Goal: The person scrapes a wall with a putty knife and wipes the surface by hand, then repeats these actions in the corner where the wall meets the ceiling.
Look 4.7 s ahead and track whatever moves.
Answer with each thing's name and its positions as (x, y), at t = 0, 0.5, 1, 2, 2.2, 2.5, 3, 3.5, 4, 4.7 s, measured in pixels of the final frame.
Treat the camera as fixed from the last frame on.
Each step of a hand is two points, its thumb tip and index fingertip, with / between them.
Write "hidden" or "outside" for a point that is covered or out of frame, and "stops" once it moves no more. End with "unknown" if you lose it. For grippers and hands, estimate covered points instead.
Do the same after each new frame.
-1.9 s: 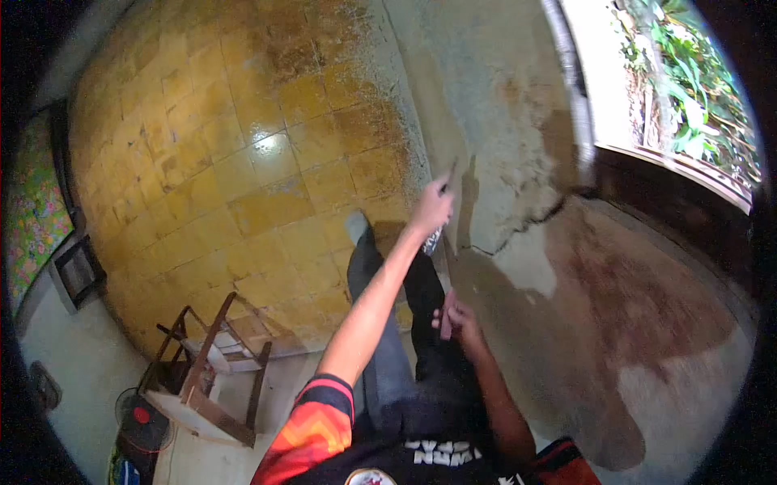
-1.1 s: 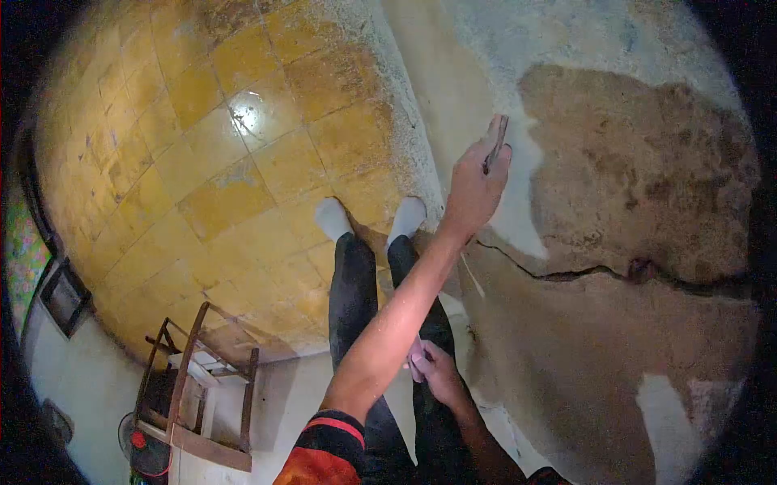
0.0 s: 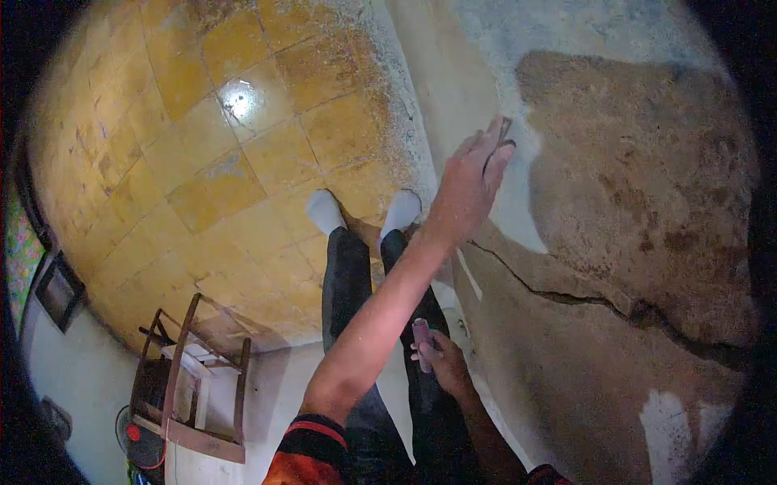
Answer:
putty knife with black handle: (481, 173) (479, 168) (481, 168) (479, 142) (483, 132) (481, 140) (470, 133) (496, 166) (489, 173) (482, 143)
scraper with reddish-brown wooden handle: (421, 339) (422, 337) (426, 339) (432, 335) (432, 336) (433, 335) (430, 332) (432, 337) (432, 337) (439, 327)
left hand: (508, 154)/(498, 122) (503, 144)/(495, 114) (506, 145)/(495, 119) (510, 117)/(502, 102) (507, 111)/(498, 93) (507, 111)/(500, 93) (491, 96)/(493, 115) (506, 122)/(504, 124) (505, 143)/(501, 102) (499, 119)/(497, 99)
right hand: (425, 330)/(414, 338) (423, 336)/(416, 336) (425, 344)/(426, 334) (430, 339)/(430, 333) (429, 333)/(427, 334) (433, 335)/(430, 333) (427, 336)/(426, 331) (430, 340)/(429, 332) (430, 340)/(428, 331) (438, 325)/(435, 324)

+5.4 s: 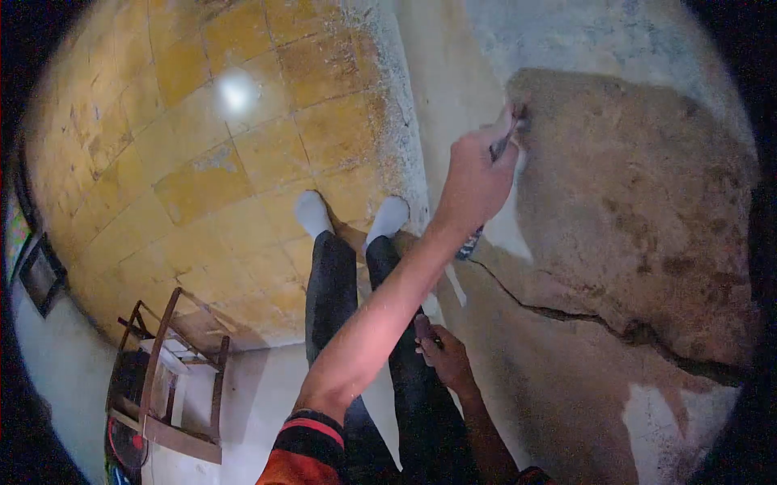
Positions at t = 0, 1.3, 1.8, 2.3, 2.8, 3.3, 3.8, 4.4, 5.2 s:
putty knife with black handle: (489, 176) (481, 171) (461, 174) (482, 282) (474, 249) (479, 242) (475, 253) stops
scraper with reddish-brown wooden handle: (425, 335) (433, 338) (428, 344) (426, 358) (421, 354) (426, 355) (426, 356) (429, 353) (436, 352)
left hand: (507, 137)/(505, 105) (496, 133)/(497, 121) (491, 150)/(496, 120) (505, 257)/(504, 221) (494, 220)/(498, 199) (493, 214)/(491, 208) (498, 215)/(491, 216) (498, 215)/(491, 228) (493, 211)/(489, 210)
right hand: (423, 333)/(422, 334) (433, 343)/(433, 338) (428, 340)/(424, 346) (414, 357)/(414, 349) (416, 355)/(418, 351) (417, 358)/(418, 347) (418, 353)/(420, 345) (417, 355)/(418, 351) (421, 349)/(424, 344)

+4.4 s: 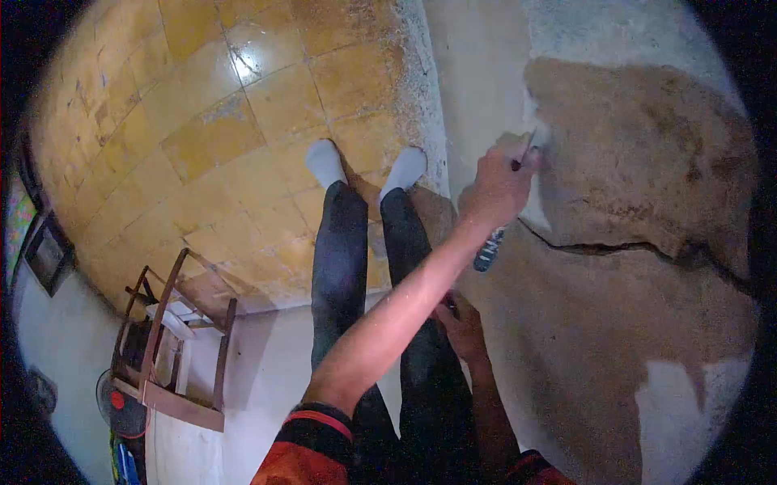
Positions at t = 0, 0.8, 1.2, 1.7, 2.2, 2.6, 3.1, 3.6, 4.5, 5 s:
putty knife with black handle: (506, 194) (507, 194) (500, 173) (488, 160) (495, 177) (507, 192) (499, 185) (496, 178) (492, 169) (492, 169)
left hand: (530, 143)/(521, 159) (524, 142)/(518, 144) (522, 140)/(513, 135) (505, 122)/(500, 123) (517, 154)/(520, 159) (521, 164)/(520, 162) (516, 156)/(510, 156) (517, 148)/(511, 151) (509, 148)/(512, 140) (504, 156)/(511, 140)

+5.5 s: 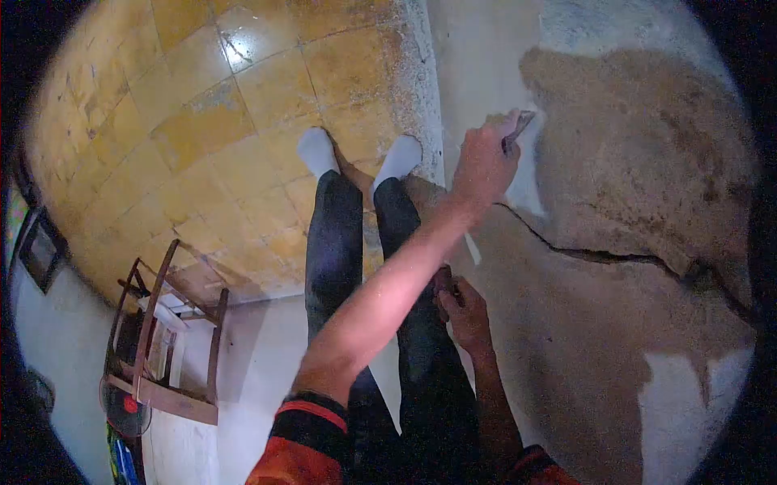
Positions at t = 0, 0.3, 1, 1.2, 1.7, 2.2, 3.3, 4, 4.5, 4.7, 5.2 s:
putty knife with black handle: (497, 164) (495, 161) (490, 159) (453, 161) (401, 267) (422, 293) (487, 245) (490, 237) (486, 231) (488, 229) (484, 241)
scraper with reddish-brown wooden handle: (443, 284) (444, 283) (445, 282) (455, 278) (425, 294) hidden hidden hidden hidden hidden hidden
left hand: (512, 149)/(519, 118) (512, 147)/(517, 115) (503, 147)/(509, 113) (471, 143)/(467, 112) (411, 241)/(417, 234) (439, 270)/(429, 229) (503, 213)/(508, 186) (501, 210)/(503, 195) (498, 213)/(501, 200) (496, 206)/(498, 194) (502, 211)/(497, 207)
right hand: (444, 290)/(444, 285) (443, 292)/(443, 287) (444, 290)/(442, 285) (452, 283)/(450, 274) (414, 305)/(423, 283) (427, 305)/(433, 279) (495, 260)/(498, 237) (495, 245)/(510, 226) (485, 241)/(499, 224) (484, 245)/(501, 225) (481, 248)/(495, 227)

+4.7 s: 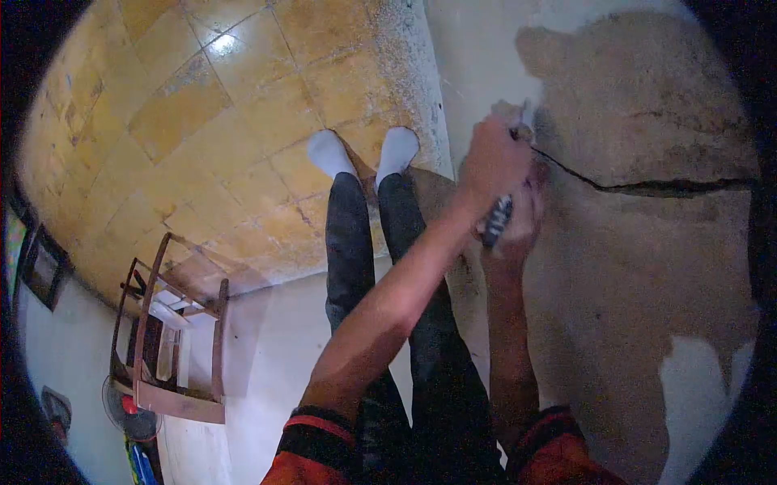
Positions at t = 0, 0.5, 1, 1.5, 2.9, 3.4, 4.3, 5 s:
putty knife with black handle: (509, 176) (504, 191) (496, 168) (512, 198) (492, 156) (506, 197) (510, 192) (505, 189)
left hand: (516, 144)/(516, 131) (524, 151)/(517, 147) (517, 128)/(511, 124) (531, 168)/(526, 151) (513, 132)/(513, 133) (516, 168)/(511, 154) (520, 155)/(516, 150) (517, 146)/(512, 144)
right hand: (507, 192)/(526, 166) (504, 194)/(520, 166) (518, 174)/(500, 146) (496, 208)/(522, 183) (508, 163)/(507, 141) (484, 201)/(512, 173) (510, 184)/(501, 171) (510, 154)/(491, 153)

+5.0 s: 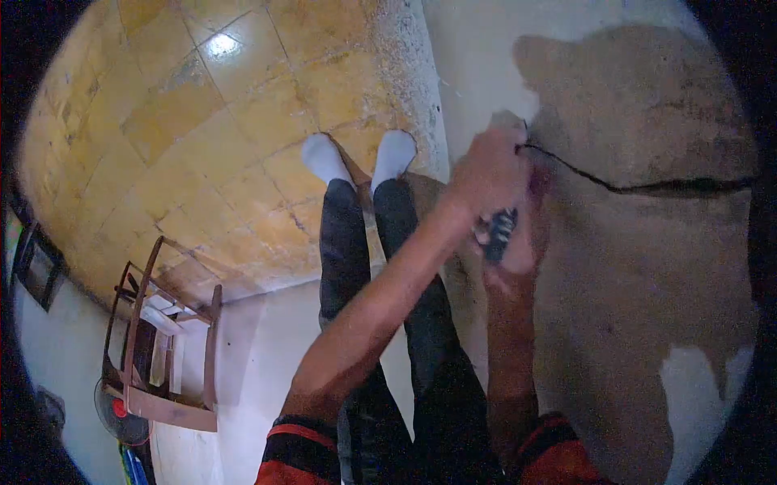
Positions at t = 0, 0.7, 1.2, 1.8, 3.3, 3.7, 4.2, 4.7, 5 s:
putty knife with black handle: (509, 194) (489, 169) (496, 172) (490, 164) (497, 185) (495, 181) (497, 179) (418, 167) (376, 206)
left hand: (522, 147)/(516, 145) (512, 140)/(509, 140) (512, 133)/(508, 137) (505, 136)/(502, 134) (513, 144)/(510, 148) (508, 147)/(509, 147) (512, 147)/(512, 131) (421, 148)/(428, 154) (387, 196)/(389, 189)
right hand: (516, 155)/(495, 153) (510, 153)/(491, 154) (509, 156)/(489, 157) (519, 149)/(498, 144) (500, 169)/(500, 155) (511, 168)/(503, 151) (514, 167)/(496, 169) (411, 189)/(421, 177) (372, 222)/(379, 203)

